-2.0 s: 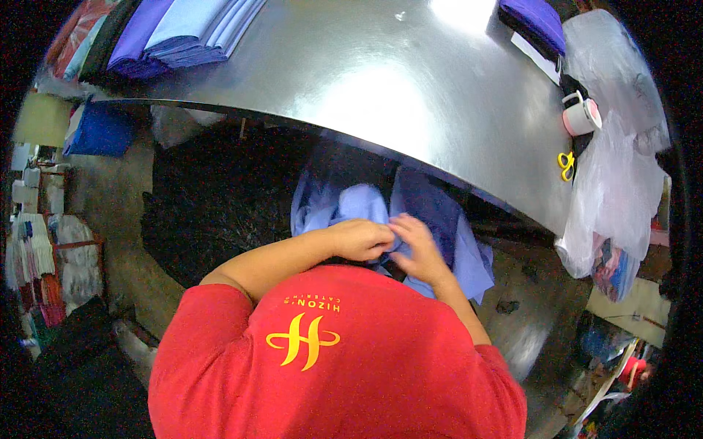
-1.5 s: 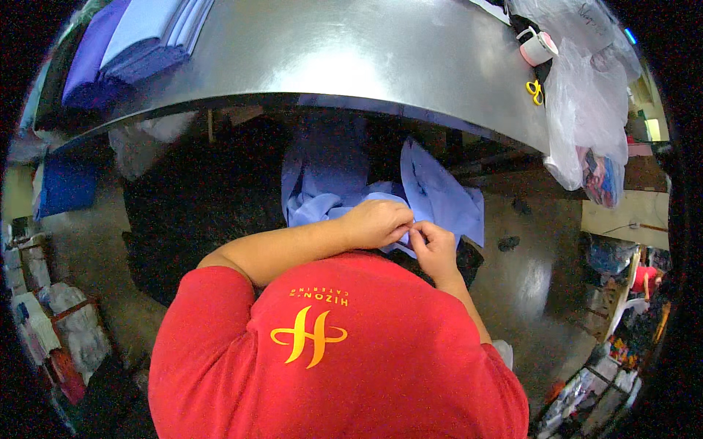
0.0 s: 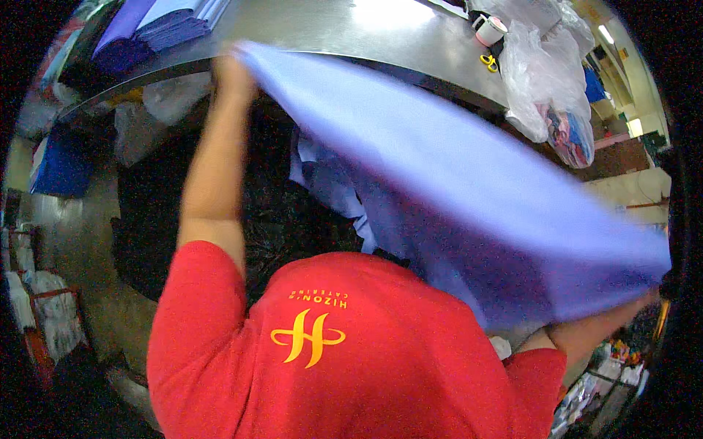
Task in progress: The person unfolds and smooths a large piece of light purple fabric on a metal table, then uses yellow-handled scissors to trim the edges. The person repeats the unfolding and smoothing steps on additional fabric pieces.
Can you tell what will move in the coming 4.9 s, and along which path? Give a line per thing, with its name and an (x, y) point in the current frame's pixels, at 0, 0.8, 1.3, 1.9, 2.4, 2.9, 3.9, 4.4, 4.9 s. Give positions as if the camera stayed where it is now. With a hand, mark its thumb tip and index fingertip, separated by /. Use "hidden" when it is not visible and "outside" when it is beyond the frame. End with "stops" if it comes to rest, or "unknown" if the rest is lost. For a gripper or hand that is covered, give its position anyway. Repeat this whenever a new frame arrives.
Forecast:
large light purple fabric: (450, 192) (406, 226) (456, 279) (418, 157) (369, 109) (311, 96) (360, 70) (309, 77) (308, 80)
left hand: (245, 60)/(249, 62) (439, 194)/(457, 173) (381, 194)/(393, 189) (154, 17)/(148, 24) (59, 91)/(59, 91) (164, 77)/(164, 77) (177, 70)/(177, 70) (189, 64)/(185, 66) (197, 61)/(194, 63)
right hand: (665, 230)/(666, 222) (496, 196)/(497, 189) unknown

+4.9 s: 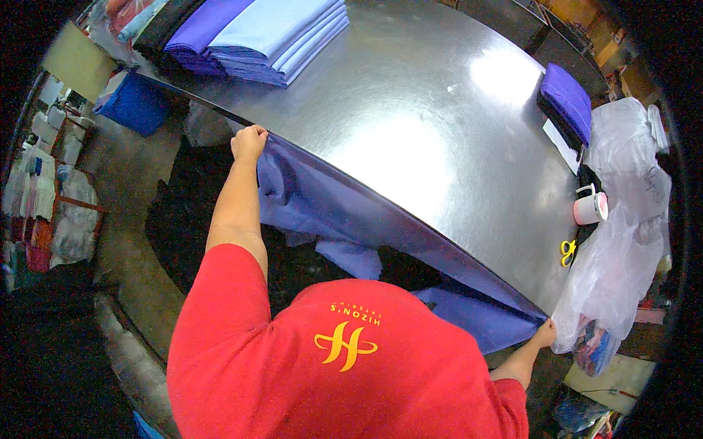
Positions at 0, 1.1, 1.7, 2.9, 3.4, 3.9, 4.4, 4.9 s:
large light purple fabric: (379, 225) (365, 263) (365, 260) outside (275, 431) (352, 361) (373, 345) (392, 327)
left hand: (264, 133)/(262, 132) (392, 254)/(395, 251) (372, 308)/(376, 305) (32, 124)/(38, 103) (64, 221)/(59, 211) (203, 219)/(206, 215) (182, 201)/(183, 199) (191, 197)/(190, 194)
right hand: (550, 317)/(551, 320) (413, 270)/(420, 252) (390, 319)/(391, 320) unknown

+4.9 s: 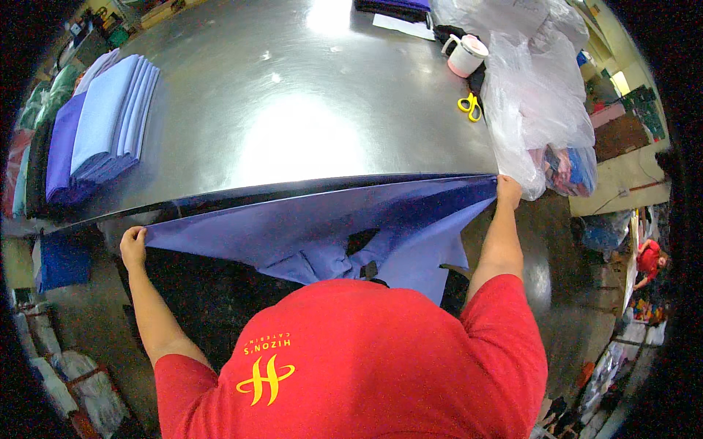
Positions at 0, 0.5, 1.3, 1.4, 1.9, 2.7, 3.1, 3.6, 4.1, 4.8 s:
large light purple fabric: (341, 219) (289, 237) (287, 228) (287, 229) (286, 230) (292, 250) (306, 267) (334, 262) (329, 332) outside
left hand: (142, 229)/(140, 229) (151, 221)/(150, 221) (150, 218)/(145, 214) (150, 219)/(144, 215) (148, 220)/(144, 217) (276, 244)/(274, 239) (302, 242)/(299, 238) (313, 278)/(315, 268) (352, 389)/(356, 382) outside
right hand: (500, 176)/(502, 176) (505, 177)/(510, 178) (507, 179)/(510, 179) (507, 180)/(510, 179) (506, 182)/(510, 181) (391, 210)/(391, 196) (303, 251)/(307, 238) (317, 282)/(318, 282) (364, 407)/(366, 401) unknown

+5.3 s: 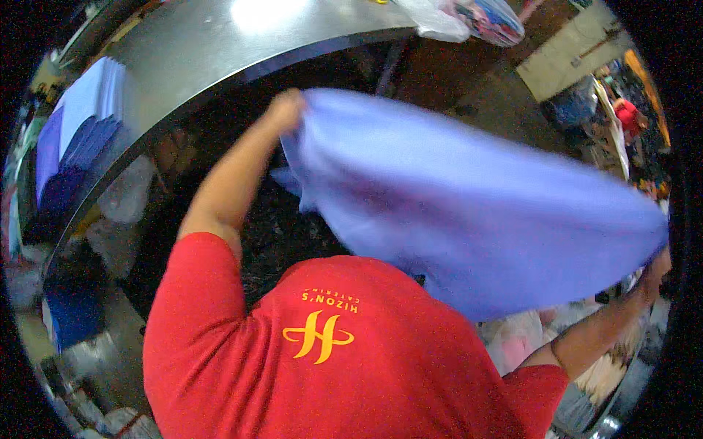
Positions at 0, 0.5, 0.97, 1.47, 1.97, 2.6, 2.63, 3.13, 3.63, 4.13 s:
large light purple fabric: (450, 203) (379, 76) (412, 169) (457, 173) (409, 169) (287, 99) (285, 101) (269, 92) (295, 63) (287, 65)
left hand: (295, 113)/(294, 110) (161, 111)/(164, 109) (418, 129)/(426, 101) (410, 169)/(413, 166) (244, 132)/(244, 129) (138, 143)/(136, 145) (142, 139)/(139, 143) (160, 124)/(157, 128) (154, 132)/(151, 135) (159, 128)/(156, 130)

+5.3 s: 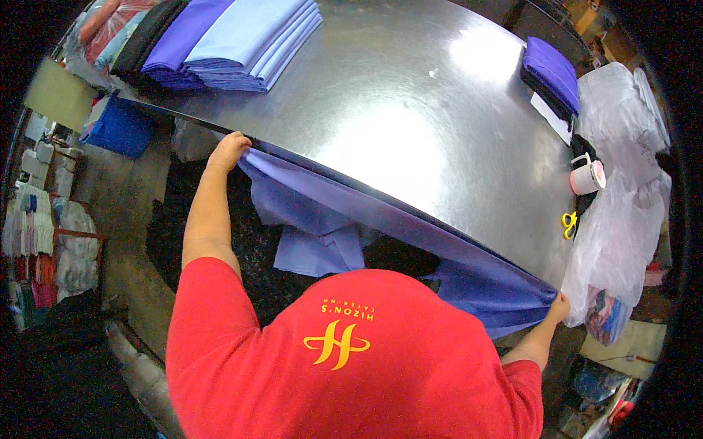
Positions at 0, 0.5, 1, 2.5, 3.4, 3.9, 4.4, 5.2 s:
large light purple fabric: (373, 214) (371, 213) (371, 216) (366, 267) (353, 432) (361, 419) (328, 408) (415, 369)
left hand: (246, 148)/(248, 144) (247, 144)/(245, 141) (248, 139)/(245, 139) (382, 316)/(380, 309) (300, 386)/(304, 384) (164, 201)/(162, 190) (341, 371)/(355, 362) (325, 307)/(327, 301)
right hand: (559, 293)/(560, 292) (558, 293)/(560, 295) (557, 293)/(559, 294) (391, 329)/(392, 330) unknown

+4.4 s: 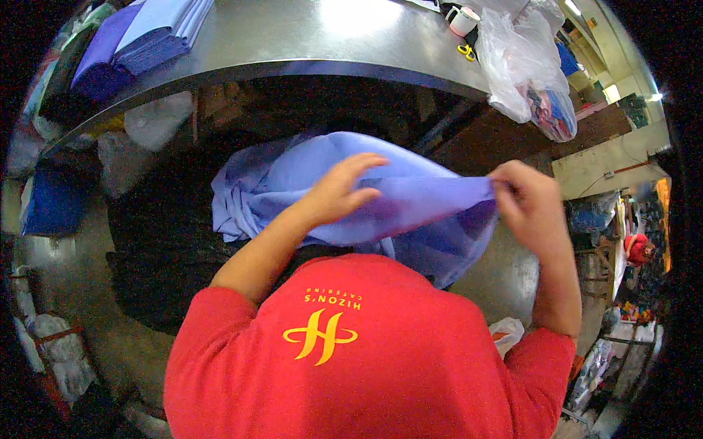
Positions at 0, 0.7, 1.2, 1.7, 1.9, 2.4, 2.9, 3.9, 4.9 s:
large light purple fabric: (384, 209) (434, 213) (352, 115) (362, 123) (374, 117) (378, 111) (332, 110) (320, 117) (319, 118)
left hand: (368, 195)/(375, 170) (313, 200)/(312, 197) (204, 101)/(206, 99) (197, 131)/(192, 131) (198, 127)/(194, 129) (207, 122)/(194, 129) (210, 103)/(206, 104) (198, 104)/(194, 107) (202, 99)/(199, 103)

